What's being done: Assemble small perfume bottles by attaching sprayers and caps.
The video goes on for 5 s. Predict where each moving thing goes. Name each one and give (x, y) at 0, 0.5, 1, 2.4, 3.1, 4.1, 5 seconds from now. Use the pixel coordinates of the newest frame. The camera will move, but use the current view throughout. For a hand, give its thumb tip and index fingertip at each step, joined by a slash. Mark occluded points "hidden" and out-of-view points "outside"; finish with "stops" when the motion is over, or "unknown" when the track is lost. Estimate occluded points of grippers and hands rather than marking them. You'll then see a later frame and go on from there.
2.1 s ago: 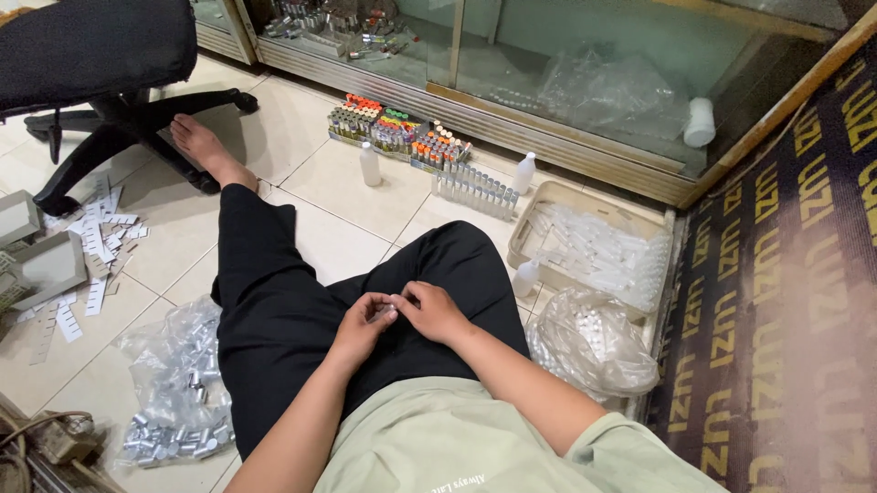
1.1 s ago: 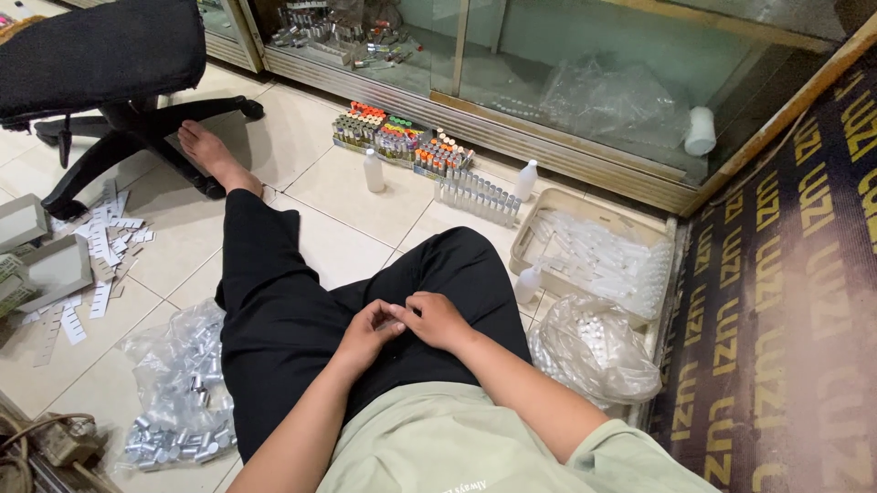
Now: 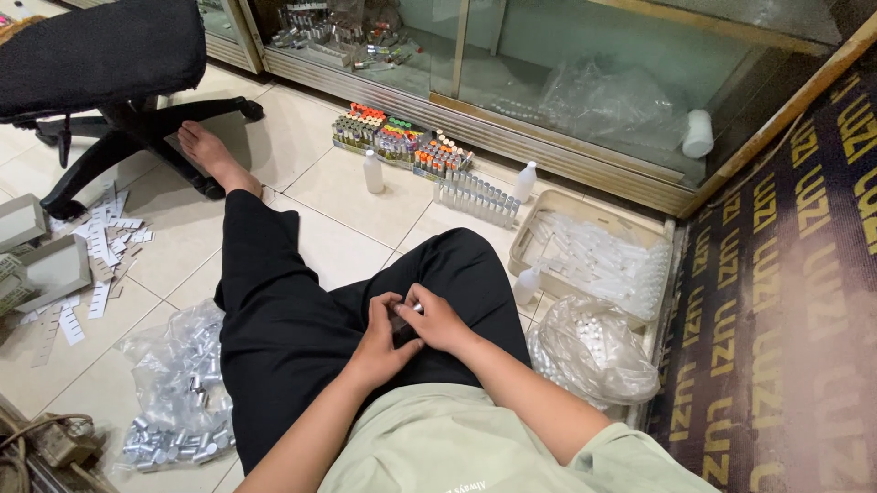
small clear perfume bottle with silver cap: (407, 315) (487, 253) (405, 285) (423, 289) (666, 171) (397, 287) (426, 295)
left hand: (421, 340)/(399, 299) (314, 282)/(296, 270) (367, 248)/(416, 252) (415, 292)/(423, 297) (256, 243)/(280, 241) (343, 247)/(404, 240) (330, 254)/(383, 253)
right hand: (398, 308)/(406, 311) (492, 243)/(489, 243) (402, 277)/(409, 287) (423, 276)/(427, 282) (680, 152)/(685, 165) (386, 300)/(400, 284) (425, 300)/(421, 287)

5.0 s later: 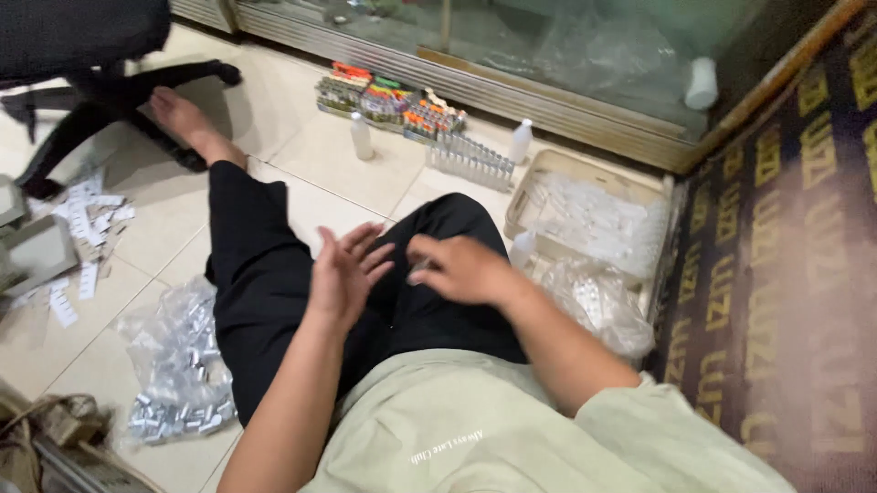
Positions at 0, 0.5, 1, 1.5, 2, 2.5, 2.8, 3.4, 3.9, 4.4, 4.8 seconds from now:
small clear perfume bottle with silver cap: (418, 270) (381, 261) (588, 153) (427, 251) (455, 218) (527, 207) (423, 225) (611, 138) (452, 272) (389, 258) (504, 223)
left hand: (315, 233)/(371, 228) (309, 214)/(371, 197) (242, 241)/(294, 231) (311, 238)/(370, 235) (293, 217)/(361, 208) (285, 234)/(348, 228) (277, 213)/(354, 193) (231, 224)/(291, 211) (291, 229)/(356, 225) (328, 211)/(391, 208) (258, 238)/(317, 228)
right hand: (417, 275)/(412, 262) (391, 258)/(393, 246) (579, 163)/(580, 151) (423, 257)/(423, 245) (454, 227)/(467, 213) (528, 218)/(528, 204) (444, 216)/(447, 204) (592, 150)/(616, 135) (448, 267)/(445, 253) (369, 271)/(374, 250) (501, 227)/(498, 217)

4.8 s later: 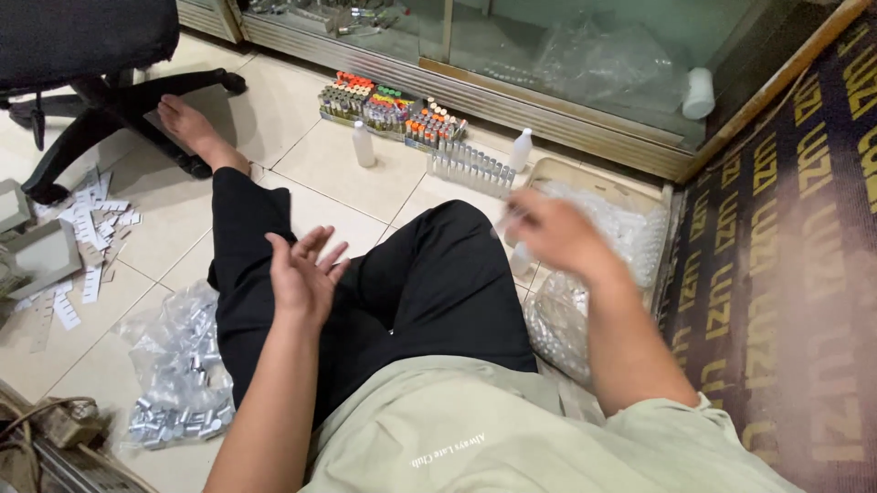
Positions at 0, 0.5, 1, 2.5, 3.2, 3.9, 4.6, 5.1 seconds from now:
small clear perfume bottle with silver cap: (510, 223) (416, 279) (546, 206) (619, 154) (531, 199) (483, 229) (436, 294) (381, 257)
left hand: (265, 233)/(324, 225) (336, 233)/(394, 232) (303, 213)/(367, 202) (244, 234)/(301, 218) (276, 239)/(335, 235) (294, 243)/(354, 242) (299, 253)/(356, 250) (302, 208)/(381, 193)
right hand: (508, 227)/(504, 217) (411, 281)/(409, 266) (540, 188)/(563, 175) (590, 160)/(622, 147) (526, 210)/(524, 193) (481, 224)/(477, 217) (432, 295)/(424, 280) (385, 246)/(387, 243)

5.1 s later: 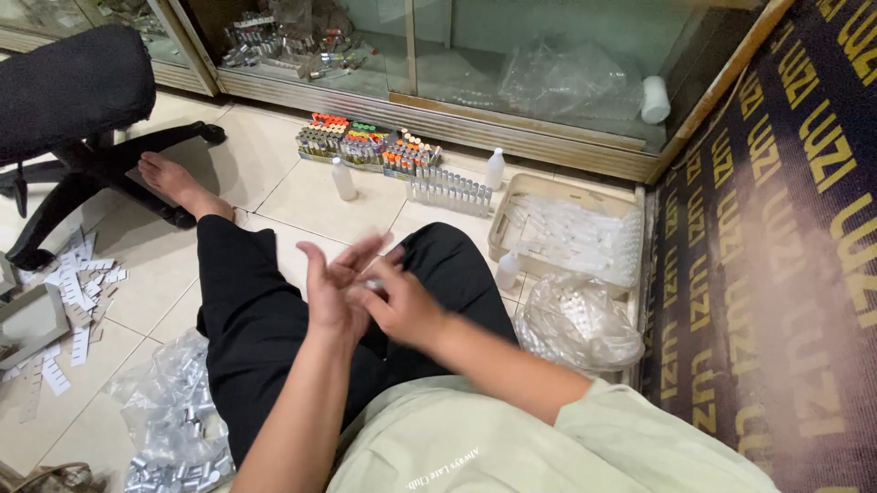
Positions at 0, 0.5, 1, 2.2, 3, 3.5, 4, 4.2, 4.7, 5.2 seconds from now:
small clear perfume bottle with silver cap: (364, 288) (470, 237) (372, 323) (547, 190) (563, 208) (458, 297) (359, 316) (426, 315) (373, 307) (517, 203)
left hand: (285, 248)/(361, 227) (244, 296)/(305, 271) (274, 284)/(351, 264) (269, 286)/(332, 267) (247, 275)/(314, 251) (270, 291)/(331, 277) (292, 279)/(368, 264) (285, 293)/(346, 281) (294, 271)/(362, 255) (238, 295)/(294, 279)
right hand: (368, 277)/(369, 274) (469, 248)/(469, 237) (371, 324)/(369, 304) (525, 199)/(560, 187) (541, 212)/(548, 204) (458, 299)/(452, 286) (358, 328)/(359, 308) (425, 320)/(420, 309) (371, 298)/(379, 287) (511, 213)/(515, 199)

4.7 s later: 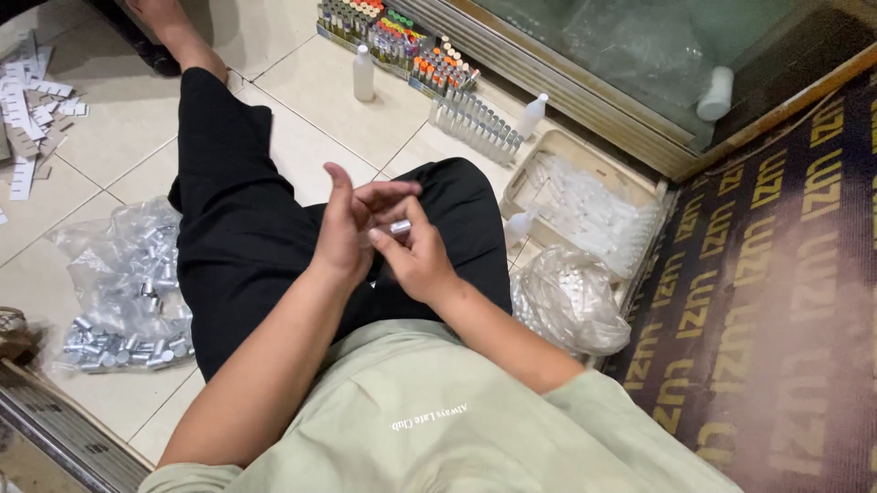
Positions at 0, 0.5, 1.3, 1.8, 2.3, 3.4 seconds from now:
small clear perfume bottle with silver cap: (388, 231) (592, 165) (510, 206) (379, 239) (725, 147) (382, 237)
left hand: (307, 166)/(386, 169) (230, 174)/(296, 172) (266, 180)/(328, 185) (308, 162)/(383, 169) (239, 162)/(303, 160) (321, 182)/(397, 190)
right hand: (389, 222)/(399, 211) (581, 174)/(593, 159) (510, 210)/(511, 199) (379, 236)/(388, 218) (698, 152)/(735, 142) (372, 245)/(380, 225)

